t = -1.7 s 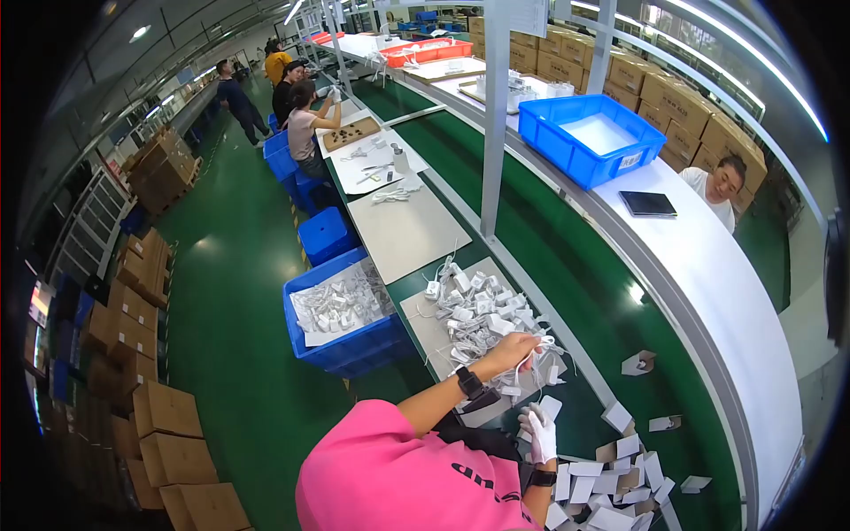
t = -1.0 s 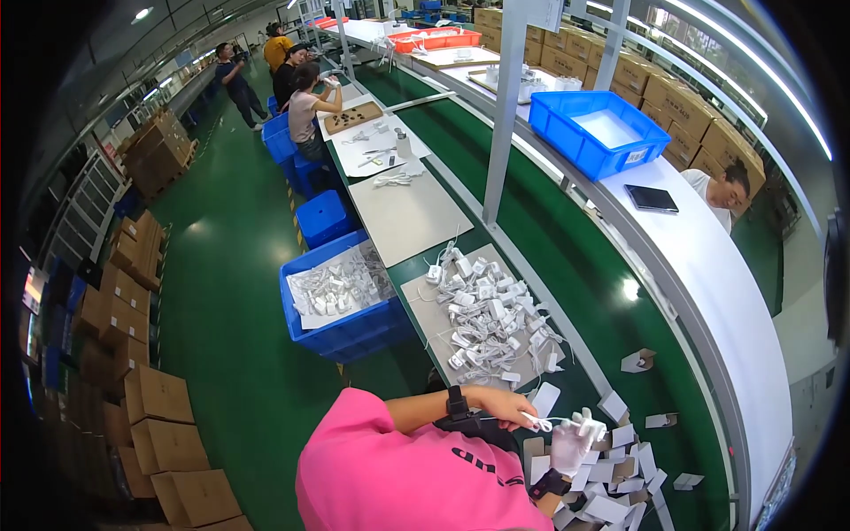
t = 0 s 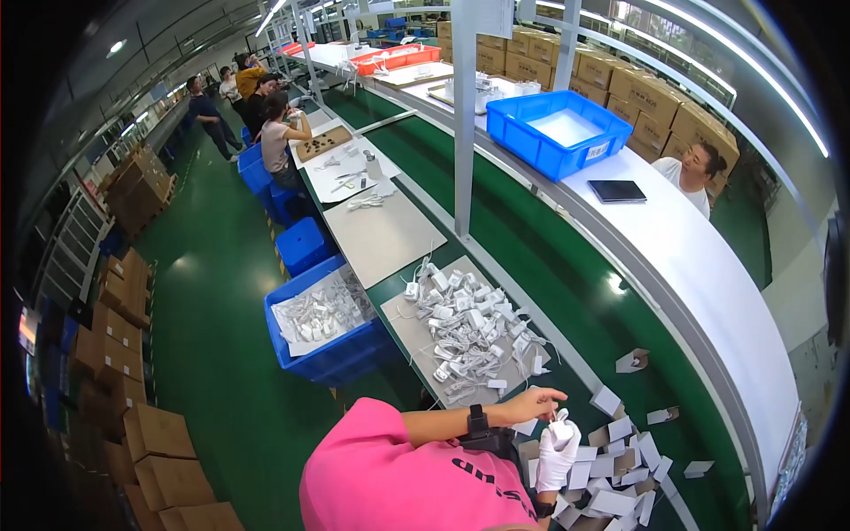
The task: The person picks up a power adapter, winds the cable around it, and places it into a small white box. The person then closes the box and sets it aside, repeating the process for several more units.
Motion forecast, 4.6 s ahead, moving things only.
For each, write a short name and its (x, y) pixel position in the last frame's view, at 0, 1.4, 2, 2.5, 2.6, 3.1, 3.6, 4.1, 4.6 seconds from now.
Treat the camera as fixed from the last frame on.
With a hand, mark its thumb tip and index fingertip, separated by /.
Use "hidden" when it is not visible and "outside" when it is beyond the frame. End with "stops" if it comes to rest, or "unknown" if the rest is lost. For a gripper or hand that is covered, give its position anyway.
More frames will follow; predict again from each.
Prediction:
white power adapter with cable: (562, 430) (526, 428) (539, 422) (531, 429) (533, 424) (529, 437) (545, 439) (543, 436) (541, 422)
small white box: (526, 425) (526, 425) (517, 413) (511, 417) (514, 416) (524, 416) (539, 412) (536, 410) (554, 408)
left hand: (557, 405)/(564, 405) (523, 403)/(531, 401) (509, 415)/(509, 403) (523, 414)/(521, 395) (524, 414)/(524, 395) (519, 429)/(535, 402) (540, 404)/(546, 392) (536, 418)/(541, 402) (529, 429)/(545, 412)
right hand: (545, 432)/(567, 422) (518, 427)/(544, 413) (532, 416)/(539, 416) (528, 423)/(527, 417) (530, 419)/(530, 413) (531, 426)/(535, 419) (548, 427)/(551, 417) (546, 430)/(556, 415) (535, 429)/(553, 414)

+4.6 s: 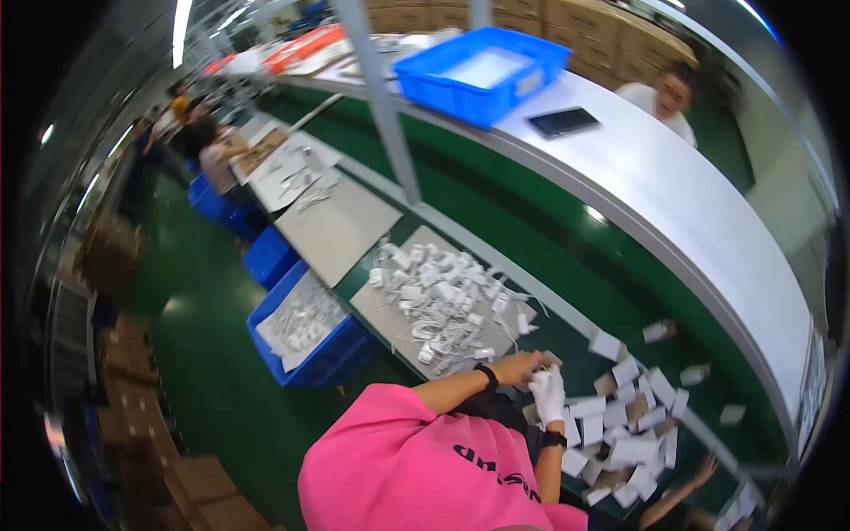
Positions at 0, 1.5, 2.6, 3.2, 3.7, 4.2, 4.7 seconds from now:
small white box: (547, 362) (568, 247) (596, 273) stops
white power adapter with cable: hidden hidden (507, 328) (566, 384) (557, 397) (526, 364) (544, 357)
small white box: hidden (544, 417) (541, 359) stops
left hand: (529, 384)/(542, 363) (553, 278)/(560, 264) (501, 326)/(495, 328) (500, 395)/(530, 379) (490, 375)/(500, 370) (513, 350)/(517, 346) (526, 331)/(522, 336)
right hand: (534, 384)/(550, 365) (546, 436)/(555, 434) (539, 375)/(543, 370) (582, 386)/(586, 370) (553, 386)/(581, 385) (512, 370)/(537, 350) (527, 361)/(549, 344)

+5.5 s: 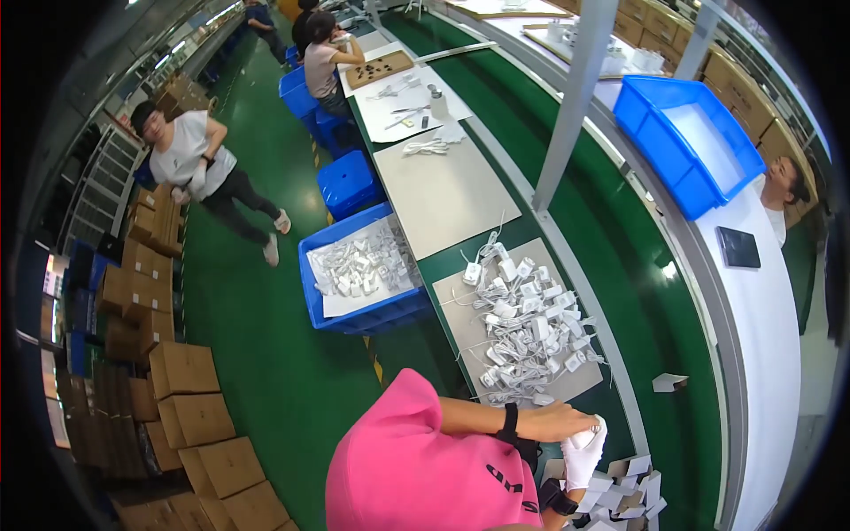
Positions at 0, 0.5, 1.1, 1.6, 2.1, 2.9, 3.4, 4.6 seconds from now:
white power adapter with cable: (583, 434) (588, 443) (598, 463) (590, 432) (584, 440) hidden hidden hidden
small white box: (590, 429) (590, 429) (590, 429) (590, 420) (586, 435) (640, 359) (655, 378) (655, 378)
white power adapter with cable: hidden hidden hidden hidden hidden hidden (561, 307) (597, 493)
left hand: (583, 431)/(582, 427) (595, 435)/(595, 431) (571, 423)/(594, 399) (571, 429)/(584, 413) (571, 440)/(586, 427) (628, 365)/(637, 344) (559, 331)/(567, 317) (593, 476)/(604, 469)
right hand: (566, 435)/(595, 417) (591, 443)/(596, 426) (588, 463)/(616, 451) (583, 437)/(601, 424) (580, 438)/(586, 435) (593, 491)/(606, 483) (590, 490)/(603, 480) (589, 496)/(610, 482)

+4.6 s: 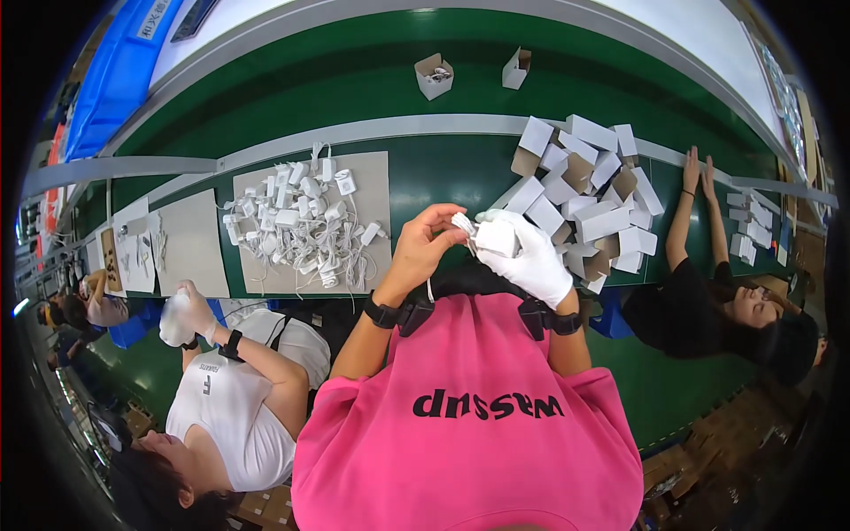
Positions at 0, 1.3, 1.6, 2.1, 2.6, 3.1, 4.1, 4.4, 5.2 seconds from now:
white power adapter with cable: (494, 238) (591, 233) (583, 235) (466, 217) (471, 209) (487, 202) hidden hidden hidden
small white box: hidden hidden (469, 222) (446, 195) (463, 202) (477, 199) (442, 79) stops
white power adapter with cable: hidden hidden hidden hidden hidden hidden hidden (336, 188) (546, 190)
left hand: (463, 235)/(467, 213) (519, 220)/(526, 202) (481, 210)/(481, 198) (449, 190)/(453, 179) (455, 211)/(458, 200) (477, 211)/(480, 204) (360, 165)/(353, 148) (349, 192)/(350, 186) (499, 245)/(505, 217)
right hand: (486, 255)/(490, 214) (578, 229)/(590, 215) (566, 237)/(587, 216) (463, 228)/(469, 193) (467, 217)/(478, 203) (488, 216)/(491, 205) (536, 231)/(534, 216) (520, 212)/(515, 198) (551, 181)/(554, 153)

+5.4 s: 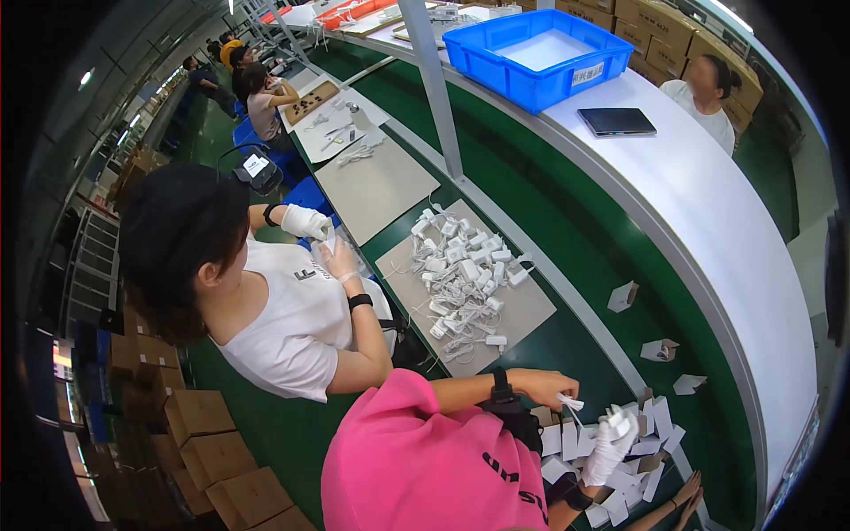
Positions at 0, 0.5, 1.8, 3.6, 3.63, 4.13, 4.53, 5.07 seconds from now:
white power adapter with cable: (618, 423) (585, 412) (601, 454) (581, 393) (580, 389) (580, 385) hidden hidden
small white box: hidden hidden (585, 443) (600, 402) (600, 398) (615, 380) (648, 322) (656, 316)
left hand: (562, 412)/(573, 401) (579, 394)/(581, 391) (586, 430)/(601, 423) (554, 386)/(569, 373) (554, 387)/(569, 374) (569, 388)/(582, 378) (600, 337)/(610, 316) (548, 418)/(573, 403)
right hand: (606, 423)/(629, 410) (571, 412)/(594, 394) (599, 448)/(606, 444) (570, 385)/(567, 386) (570, 386)/(568, 388) (574, 390)/(585, 386) (584, 407)/(603, 395) (626, 451)/(652, 447)

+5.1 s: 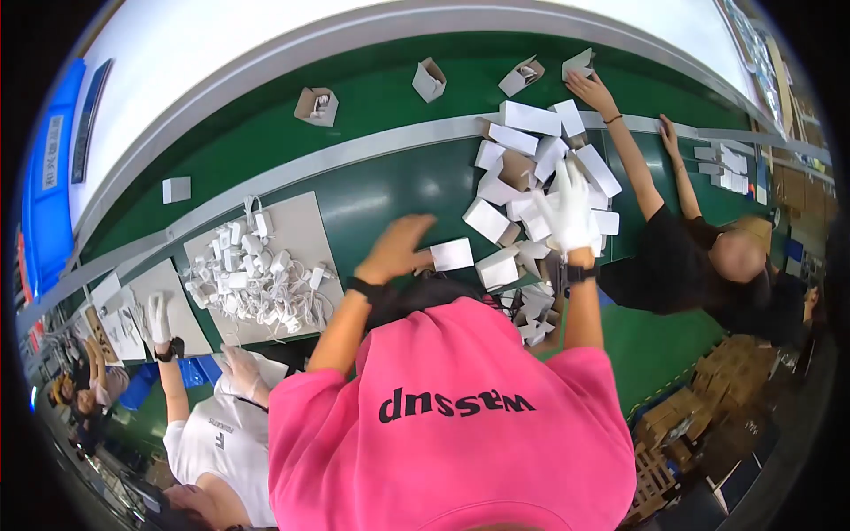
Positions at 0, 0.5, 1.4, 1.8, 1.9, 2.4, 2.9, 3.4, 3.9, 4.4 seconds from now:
white power adapter with cable: (317, 276) (317, 276) (324, 273) (291, 304) (314, 301) (490, 266) (490, 271) (466, 310) (451, 307) (443, 318)
small white box: (449, 255) (435, 263) (354, 257) stops
small white boxes, bunched: (515, 179) (486, 190) (390, 211) stops
left hand: (431, 256)/(433, 218) (412, 265)/(409, 242) (323, 277)/(312, 268) (297, 303)/(293, 292) (309, 305)/(306, 291) (436, 318)/(444, 302) (431, 308)/(437, 281) (435, 302)/(441, 298) (426, 293)/(434, 281) (436, 299)/(435, 295)
right hand: (535, 193)/(558, 162) (458, 163)/(482, 138) (433, 224)/(433, 203) (416, 262)/(412, 236) (392, 295)/(382, 259) (464, 299)/(469, 249) (470, 289)/(481, 240) (463, 318)/(464, 277) (457, 308)/(446, 283) (438, 334)/(429, 278)

